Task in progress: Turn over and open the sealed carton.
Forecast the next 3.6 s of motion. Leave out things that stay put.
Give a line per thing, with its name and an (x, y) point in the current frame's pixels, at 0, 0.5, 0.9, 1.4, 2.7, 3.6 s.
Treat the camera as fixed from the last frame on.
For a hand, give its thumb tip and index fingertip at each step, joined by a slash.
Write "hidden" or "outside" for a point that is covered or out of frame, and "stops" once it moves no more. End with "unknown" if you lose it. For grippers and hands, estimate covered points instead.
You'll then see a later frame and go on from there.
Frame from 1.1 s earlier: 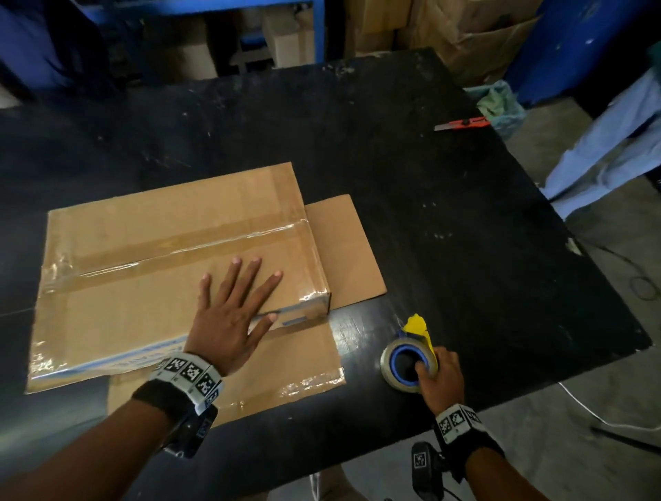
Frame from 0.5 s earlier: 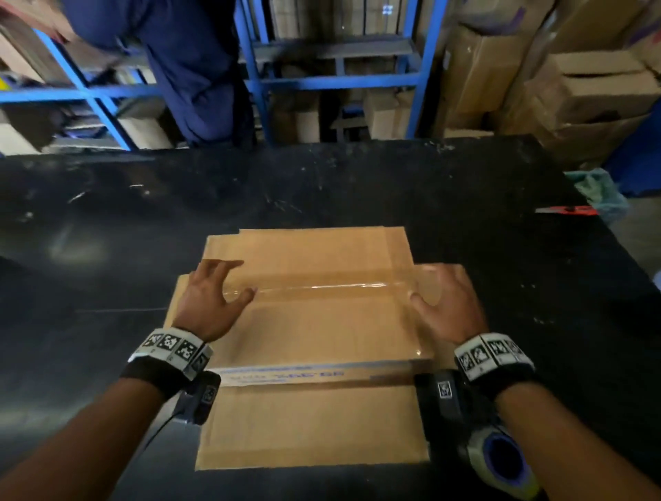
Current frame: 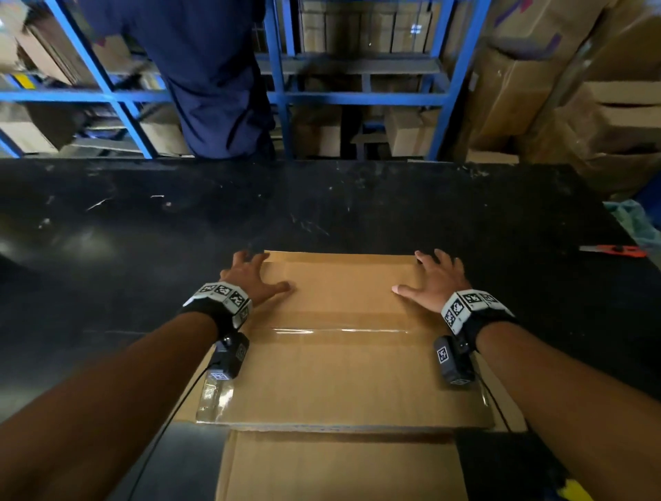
brown cardboard carton: (343, 346) (343, 341) (340, 251) (324, 289) (327, 309) (332, 310)
left hand: (293, 287)/(267, 254) (295, 287)/(264, 248) (250, 181)/(205, 122) (247, 327)/(220, 263) (248, 274)/(223, 231) (230, 410)/(229, 362)
right hand: (394, 289)/(419, 255) (392, 280)/(426, 253) (429, 181)/(484, 118) (402, 330)/(446, 267) (393, 287)/(429, 238) (423, 400)/(465, 342)

